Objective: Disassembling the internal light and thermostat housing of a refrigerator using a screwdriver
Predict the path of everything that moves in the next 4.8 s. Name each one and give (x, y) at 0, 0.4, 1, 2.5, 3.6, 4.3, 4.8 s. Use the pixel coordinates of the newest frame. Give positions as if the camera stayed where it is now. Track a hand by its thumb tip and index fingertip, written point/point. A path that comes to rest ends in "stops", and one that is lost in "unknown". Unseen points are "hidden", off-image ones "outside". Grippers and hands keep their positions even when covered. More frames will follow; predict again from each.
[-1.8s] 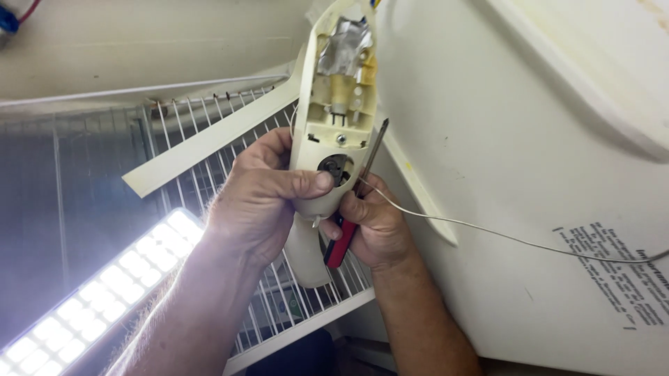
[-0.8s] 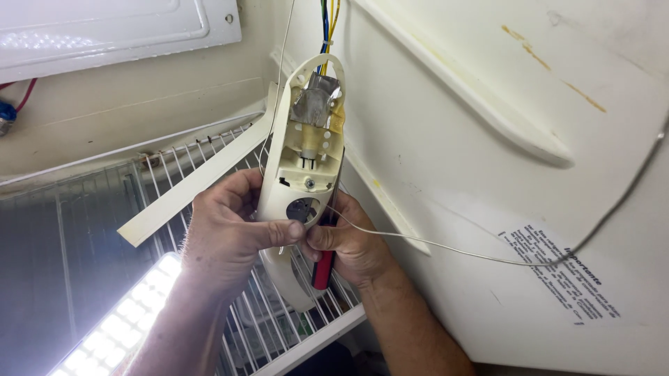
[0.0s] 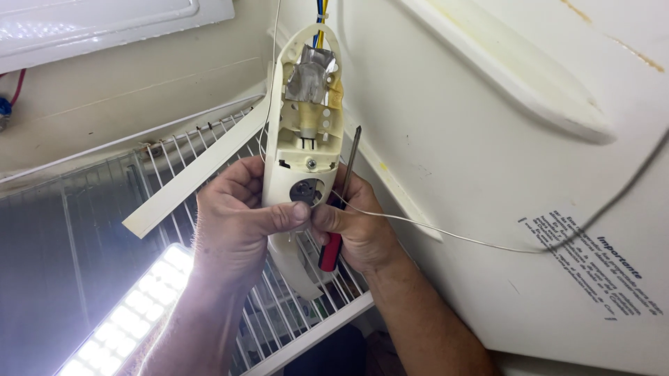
cream plastic light and thermostat housing: (304, 131) (304, 133) (305, 136) (303, 141) (312, 135) (313, 171) (310, 189)
red and black handled screwdriver: (342, 204) (343, 203) (347, 202) (342, 205) (344, 198) (325, 247) (326, 243)
left hand: (310, 211)/(280, 169) (311, 214)/(301, 178) (313, 211)/(301, 181) (311, 208)/(307, 183) (305, 236)/(301, 175) (307, 252)/(303, 182) (304, 252)/(294, 165)
right hand: (312, 213)/(308, 187) (316, 211)/(307, 187) (315, 210)/(312, 190) (321, 221)/(308, 183) (314, 233)/(311, 161) (307, 231)/(306, 157) (309, 238)/(304, 166)

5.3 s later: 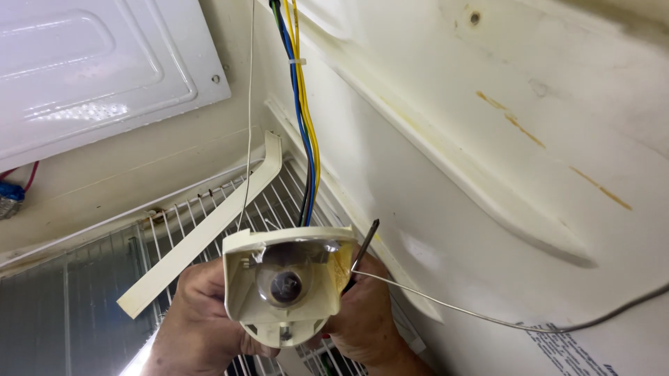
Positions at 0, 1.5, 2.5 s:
cream plastic light and thermostat housing: (287, 283) (288, 251) (290, 252)
left hand: (280, 354)/(282, 302) (286, 355)/(297, 292) (286, 357)/(298, 297)

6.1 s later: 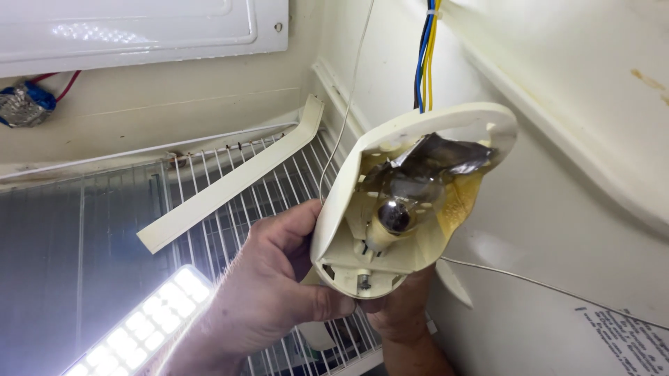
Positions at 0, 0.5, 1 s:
cream plastic light and thermostat housing: (392, 214) (380, 228) (367, 202)
left hand: (361, 311)/(368, 230) (348, 295)/(357, 223) (328, 303)/(352, 227)

